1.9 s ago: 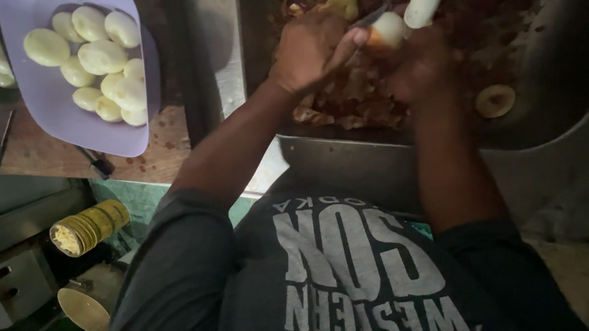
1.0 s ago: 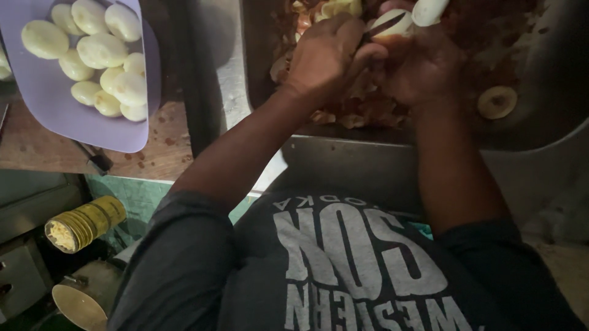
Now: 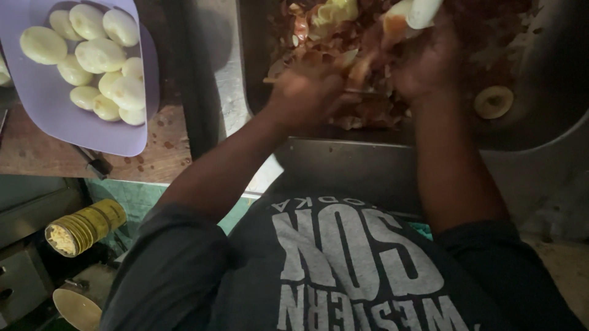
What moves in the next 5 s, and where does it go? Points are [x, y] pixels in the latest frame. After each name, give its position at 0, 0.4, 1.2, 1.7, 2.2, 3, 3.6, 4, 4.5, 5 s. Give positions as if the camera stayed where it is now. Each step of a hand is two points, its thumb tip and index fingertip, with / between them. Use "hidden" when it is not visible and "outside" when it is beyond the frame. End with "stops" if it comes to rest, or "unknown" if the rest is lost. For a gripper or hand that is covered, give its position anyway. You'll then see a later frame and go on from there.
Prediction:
small knife with yellow handle: [345, 89] [368, 41] [373, 45] [376, 47] hidden hidden [355, 33] [366, 38] [364, 43] [363, 49]
pale onion: [399, 20] [394, 37] [391, 36] [384, 41] [390, 23] [387, 27] [381, 33] [380, 39] [389, 34] [361, 56]
left hand: [346, 96]/[340, 82] [376, 60]/[357, 41] [368, 91]/[365, 60] [377, 56]/[361, 45] [367, 96]/[354, 67] [370, 70]/[354, 63] [355, 56]/[345, 27] [366, 48]/[351, 40] [365, 107]/[368, 64] [372, 68]/[375, 22]
right hand: [434, 6]/[396, 19] [421, 26]/[383, 17] [417, 29]/[387, 15] [403, 32]/[381, 23] [420, 19]/[365, 30] [404, 23]/[399, 9] [377, 43]/[379, 11] [399, 37]/[379, 14] [410, 20]/[385, 16] [369, 58]/[369, 29]

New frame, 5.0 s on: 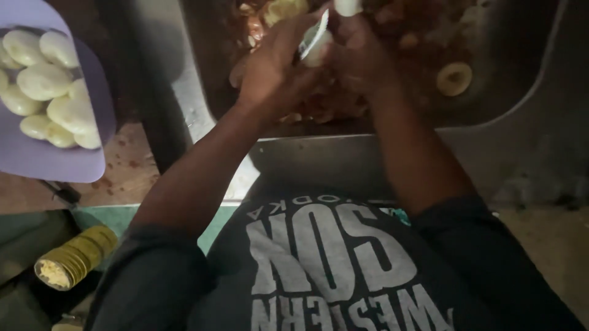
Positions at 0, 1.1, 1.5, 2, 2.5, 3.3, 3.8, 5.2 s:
small knife with yellow handle: [311, 41] [316, 28] [317, 23] [324, 23] [329, 23] hidden hidden [270, 49]
pale onion: [317, 48] [35, 92] stops
yellowish onion: [454, 79] [325, 34] [353, 22] [343, 32] [351, 31] [346, 27] [340, 27] [336, 23]
left hand: [323, 60]/[318, 12] [142, 121]/[146, 114] [320, 45]/[302, 45] [325, 13]/[318, 33] [332, 38]/[313, 31] [344, 52]/[313, 34] [328, 45]/[325, 24] [342, 51]/[318, 49]
right hand: [320, 49]/[317, 19] [364, 20]/[338, 1] outside [346, 10]/[332, 7] outside/[339, 11] outside/[337, 18] [358, 3]/[332, 15] [343, 15]/[324, 13]

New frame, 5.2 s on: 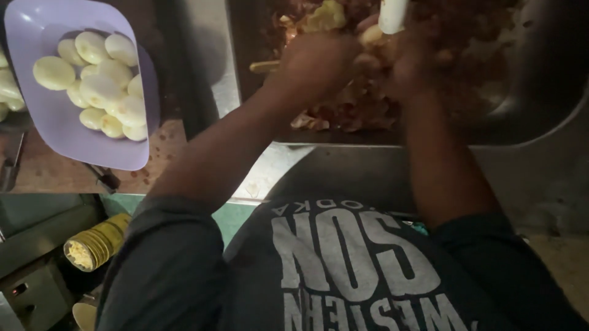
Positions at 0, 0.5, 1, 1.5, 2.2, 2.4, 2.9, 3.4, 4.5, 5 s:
small knife with yellow handle: [308, 61] [304, 70] [300, 79] [296, 89] [318, 54] [317, 58] [314, 65] [345, 43] [312, 86] [365, 42]
yellowish onion: [375, 40] [363, 35] [366, 29] [378, 29] [375, 38] [372, 31] [376, 25] [369, 36] [382, 28] [381, 30]
left hand: [377, 66]/[353, 63] [359, 55]/[348, 73] [357, 50]/[341, 63] [365, 122]/[331, 94] [373, 64]/[349, 41] [372, 55]/[352, 45] [357, 64]/[342, 67] [354, 59]/[337, 32] [372, 116]/[371, 80] [375, 50]/[364, 21]
right hand: [381, 32]/[363, 30] [371, 47]/[358, 14] [354, 48]/[372, 10] [380, 38]/[370, 23] [382, 30]/[365, 25] [389, 22]/[372, 17] [389, 28]/outside [374, 55]/[371, 10] [383, 24]/[385, 1] [375, 29]/[375, 11]

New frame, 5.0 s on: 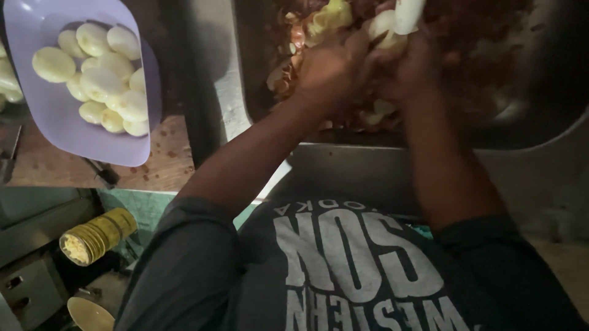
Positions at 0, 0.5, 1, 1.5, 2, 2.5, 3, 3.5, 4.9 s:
small knife with yellow handle: [371, 44] [370, 41] [328, 74] [369, 39] [320, 69] [347, 44] hidden hidden [272, 76]
yellowish onion: [387, 32] [384, 40] [384, 33] [385, 38] [383, 51] [383, 33] [387, 31] [386, 30] [390, 35]
left hand: [381, 52]/[371, 23] [383, 60]/[360, 47] [370, 84]/[367, 73] [386, 63]/[354, 47] [375, 79]/[363, 62] [358, 57]/[374, 19] [369, 92]/[370, 70] [323, 76]/[316, 62] [332, 87]/[309, 36]
right hand: [381, 32]/[382, 14] [387, 36]/[384, 13] [393, 38]/[391, 9] [406, 31]/[367, 27] [404, 24]/[370, 15] [386, 33]/[377, 21] [398, 14]/[400, 9] [414, 4]/[392, 8] [413, 15]/[388, 21]

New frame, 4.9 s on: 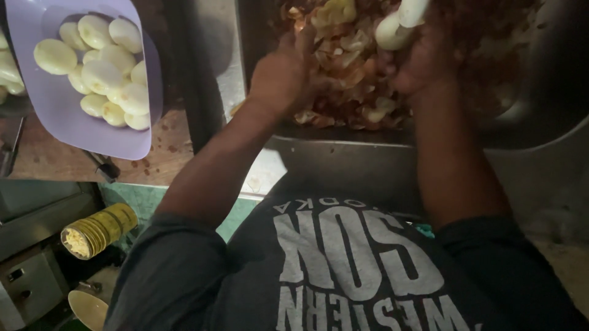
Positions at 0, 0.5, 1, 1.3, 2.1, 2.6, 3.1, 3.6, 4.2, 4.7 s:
small knife with yellow handle: [274, 72] [333, 43] hidden hidden hidden hidden [381, 25] [370, 24] [370, 83] [387, 25]
yellowish onion: [394, 31] [345, 48] [82, 46] [123, 43] stops
small reddish-skinned onion: hidden hidden hidden [393, 49] [410, 46] [405, 46] [393, 41] [382, 47] [403, 33] [397, 36]
left hand: [335, 83]/[312, 31] [354, 68]/[344, 31] [39, 68]/[51, 104] [210, 98]/[205, 78] [408, 50]/[392, 9] [409, 67]/[391, 35] [390, 38]/[363, 34] [369, 39]/[351, 34] [375, 95]/[351, 84] [403, 57]/[368, 32]
right hand: [418, 10]/[392, 16] [378, 33]/[367, 28] [405, 63]/[421, 50] [407, 26]/[390, 21] [450, 1]/[418, 25] [433, 3]/[408, 23] [406, 30]/[392, 4] [399, 47]/[386, 18] [406, 26]/[396, 2] [420, 25]/[395, 13]

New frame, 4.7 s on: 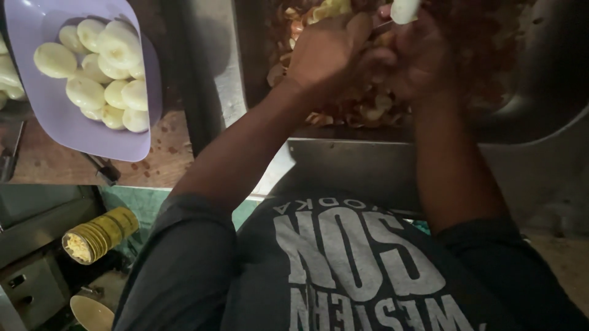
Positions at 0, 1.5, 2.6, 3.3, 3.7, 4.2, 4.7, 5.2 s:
small knife with yellow handle: [378, 27] [373, 37] [325, 79] [370, 27] [358, 21] [364, 26] [369, 30] [374, 34]
small reddish-skinned onion: [388, 37] [389, 41] [384, 22] [383, 25] [378, 39] [377, 33] [381, 24] [390, 31]
left hand: [394, 58]/[360, 34] [381, 49]/[376, 11] [379, 103]/[362, 72] [370, 37]/[361, 48] [358, 33]/[337, 41] [374, 87]/[370, 49] [362, 92]/[360, 63] [380, 49]/[371, 15]
right hand: [409, 26]/[386, 14] [392, 36]/[377, 20] [398, 29]/[391, 8] [389, 35]/[381, 7] [380, 34]/[375, 13] [381, 28]/[371, 18] [401, 25]/[389, 9] [407, 35]/[381, 16]

